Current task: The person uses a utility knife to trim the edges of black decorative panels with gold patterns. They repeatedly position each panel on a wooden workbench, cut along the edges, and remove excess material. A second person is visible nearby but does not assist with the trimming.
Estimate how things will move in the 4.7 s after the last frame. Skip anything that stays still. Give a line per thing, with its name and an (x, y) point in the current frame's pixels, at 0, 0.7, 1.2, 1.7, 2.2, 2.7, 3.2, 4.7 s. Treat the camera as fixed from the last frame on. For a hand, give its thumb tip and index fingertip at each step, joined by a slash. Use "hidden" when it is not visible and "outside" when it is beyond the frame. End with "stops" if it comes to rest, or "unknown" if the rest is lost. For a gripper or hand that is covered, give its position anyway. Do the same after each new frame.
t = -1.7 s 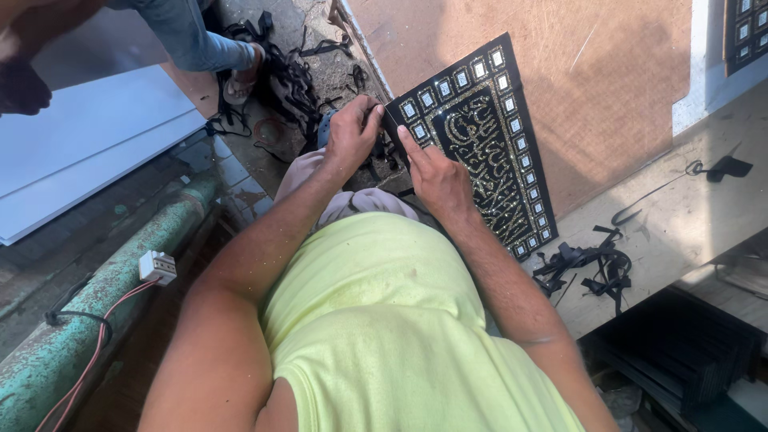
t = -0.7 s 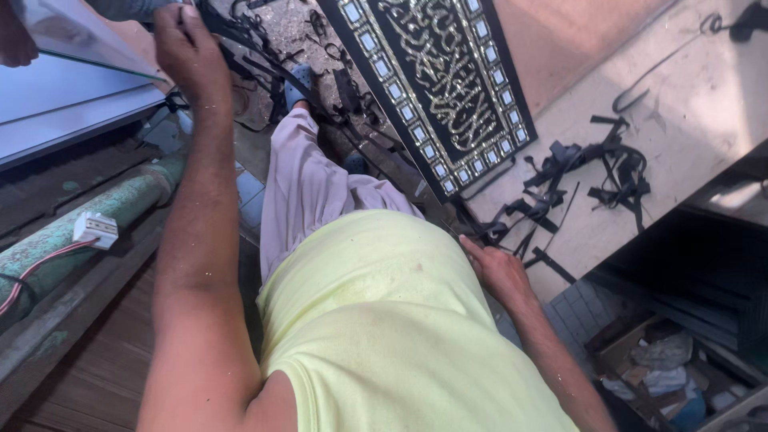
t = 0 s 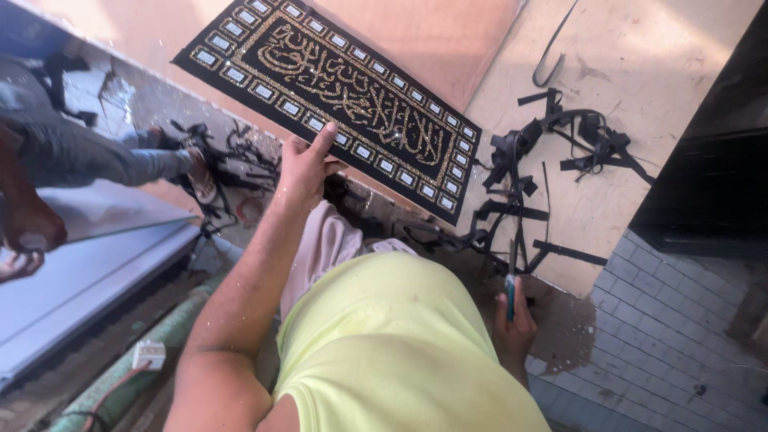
teal utility knife: (510, 288) (491, 289) (499, 251) (480, 244) (478, 256) (496, 278) (508, 275) (468, 92)
black panel with gold calligraphy: hidden outside outside (247, 19) (55, 10) outside (349, 60) (353, 99)
left hand: (330, 123)/(336, 122) outside outside (311, 178)/(313, 143) outside outside outside/(412, 20) (426, 158)/(442, 83)
right hand: (502, 294)/(518, 277) (480, 291)/(503, 282) (488, 253)/(509, 244) (472, 250)/(486, 234) (470, 262)/(486, 247) (487, 284)/(504, 274) (498, 283)/(495, 278) (464, 99)/(472, 70)

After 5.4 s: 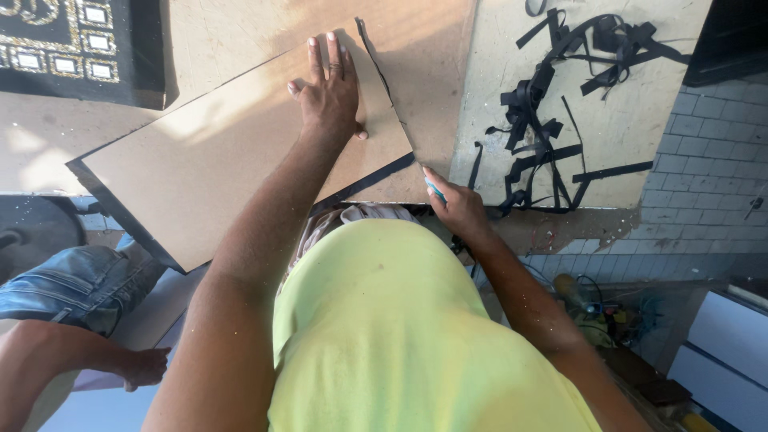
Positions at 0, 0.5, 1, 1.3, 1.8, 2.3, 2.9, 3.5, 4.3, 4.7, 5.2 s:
teal utility knife: (432, 187) (439, 173) (459, 165) (471, 161) (385, 185) (184, 219) (168, 217) (258, 220) (454, 249) (455, 244) (434, 224)
black panel with gold calligraphy: (240, 146) (230, 137) (193, 143) (225, 154) (269, 140) (298, 137) (293, 142) (305, 131) (305, 131) (261, 116) (293, 110)
black fabric strip: hidden hidden hidden hidden hidden hidden hidden (221, 215) (172, 244) hidden hidden
left hand: (364, 140)/(344, 51) (292, 207)/(289, 167) (162, 234)/(155, 233) (245, 216)/(241, 210) (188, 204)/(191, 201) (155, 205)/(164, 203) (161, 206)/(169, 205) (159, 214)/(164, 218) (117, 253)/(92, 257) (322, 176)/(317, 170) (223, 191)/(219, 187)
right hand: (430, 191)/(427, 166) (435, 177)/(439, 154) (450, 170)/(453, 141) (457, 175)/(477, 128) (385, 200)/(379, 172) (206, 227)/(167, 207) (194, 222)/(157, 216) (276, 229)/(253, 220) (461, 259)/(441, 241) (458, 256)/(458, 230) (432, 236)/(434, 214)

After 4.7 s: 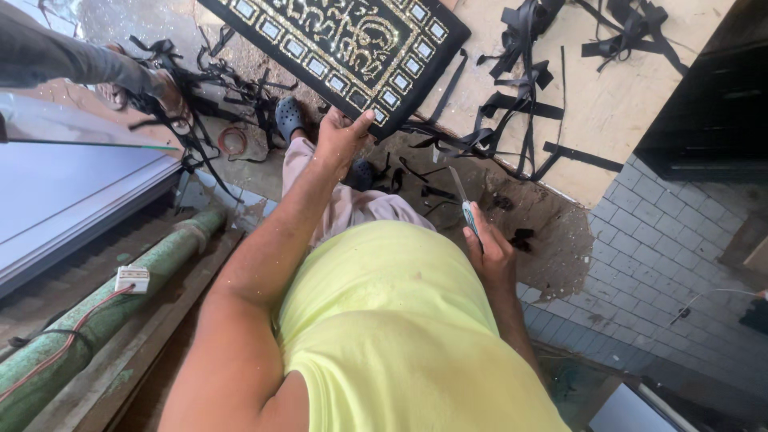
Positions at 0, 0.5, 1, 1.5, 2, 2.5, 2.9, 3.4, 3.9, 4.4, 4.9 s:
teal utility knife: (469, 216) (459, 191) (315, 103) (301, 99) (289, 89) (455, 217) (465, 189) (472, 143) (374, 94) (474, 1) outside
black panel with gold calligraphy: (330, 30) (363, 40) (417, 32) (398, 30) (400, 35) (420, 34) (409, 31) (389, 43) (370, 33) outside outside
left hand: (369, 111)/(363, 105) (267, 78)/(262, 74) (289, 93)/(294, 95) (287, 90)/(292, 91) (286, 90)/(282, 92) (262, 94)/(259, 93) (396, 132)/(393, 129) (249, 63)/(247, 63) (249, 34)/(252, 45) outside outside
right hand: (467, 228)/(478, 204) (454, 200)/(461, 183) (331, 125)/(313, 94) (317, 123)/(296, 95) (305, 107)/(286, 84) (459, 226)/(448, 204) (464, 202)/(472, 178) (469, 155)/(476, 133) (363, 117)/(377, 83) outside/(464, 5) (507, 13)/outside

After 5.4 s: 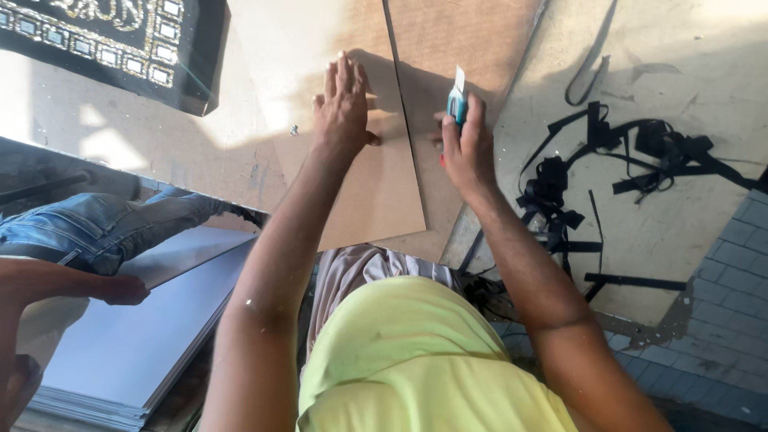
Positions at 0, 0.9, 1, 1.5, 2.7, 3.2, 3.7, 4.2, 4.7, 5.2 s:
teal utility knife: (456, 106) outside (386, 0) (431, 184) (542, 337) outside (488, 207) (451, 228) (302, 269) (154, 235)
black panel with gold calligraphy: (330, 102) (326, 104) (326, 106) (351, 114) (473, 118) outside outside stops
black panel with gold calligraphy: (96, 34) (96, 34) (96, 34) (96, 34) (96, 34) (87, 21) (168, 52) (307, 168) (316, 171) (271, 194)
left hand: (381, 150)/(355, 63) (374, 156)/(358, 59) (376, 157)/(360, 59) (387, 158)/(377, 52) (213, 169)/(181, 158) (146, 143)/(148, 145) (221, 148)/(222, 141) (353, 252)/(355, 236) (186, 212)/(190, 207) (165, 218)/(175, 217)
right hand: (450, 117)/(460, 94) (384, 3)/outside (384, 6)/outside (430, 193)/(431, 162) (503, 327)/(519, 326) (591, 12)/outside (464, 225)/(478, 207) (445, 240)/(446, 213) (302, 285)/(294, 251) (180, 249)/(144, 229)

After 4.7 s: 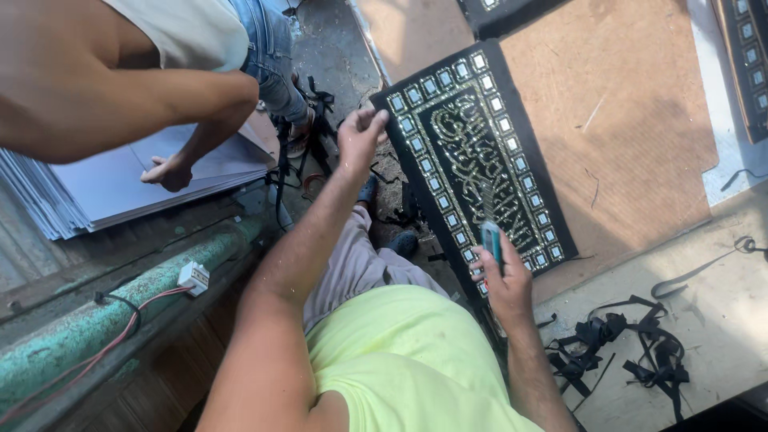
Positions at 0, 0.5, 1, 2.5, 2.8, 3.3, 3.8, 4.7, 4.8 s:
teal utility knife: (491, 240) (389, 120) (379, 111) (478, 276) (477, 277) (522, 388) (529, 353) (459, 215) (453, 204)
black panel with gold calligraphy: (478, 174) (471, 168) (460, 157) (522, 216) (522, 216) (522, 216) (551, 209) (564, 211) (562, 209)
left hand: (385, 117)/(381, 114) (372, 107)/(376, 113) (373, 109)/(373, 113) (460, 259)/(457, 253) (461, 260)/(458, 253) (444, 235)/(432, 212) (443, 214)/(436, 212) (439, 194)/(436, 194) (439, 192)/(435, 190)
right hand: (483, 250)/(492, 223) (392, 145)/(391, 111) (387, 138)/(380, 108) (483, 296)/(483, 271) (479, 299)/(476, 272) (518, 396)/(521, 369) (520, 359)/(530, 341) (460, 238)/(458, 210) (456, 231)/(453, 203)

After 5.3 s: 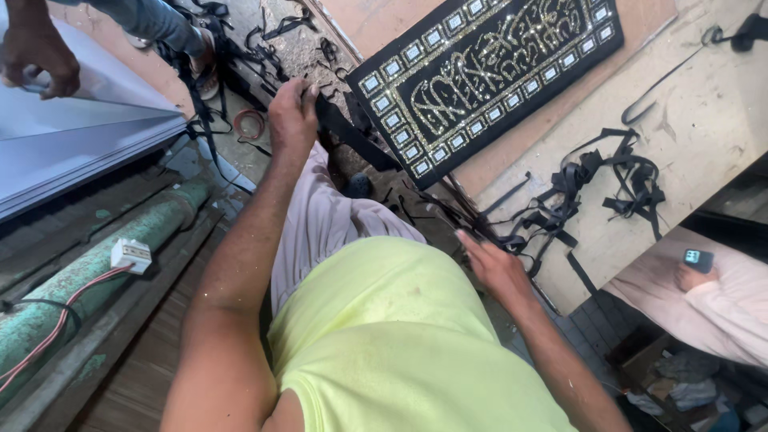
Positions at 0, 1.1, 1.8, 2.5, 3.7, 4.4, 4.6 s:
teal utility knife: (462, 238) (427, 121) (340, 55) (388, 108) (553, 251) (630, 257) (641, 261)
black panel with gold calligraphy: (490, 72) (460, 89) (435, 63) (433, 63) (462, 51) outside (714, 61)
left hand: (321, 90)/(316, 88) (321, 48)/(324, 51) (321, 45)/(323, 50) (284, 18)/(285, 28) (406, 34)/(419, 26) outside outside
right hand: (467, 252)/(456, 226) (426, 133)/(434, 100) (361, 85)/(338, 51) (406, 133)/(389, 104) (542, 261)/(533, 257) (620, 262)/(617, 253) (635, 267)/(633, 258)

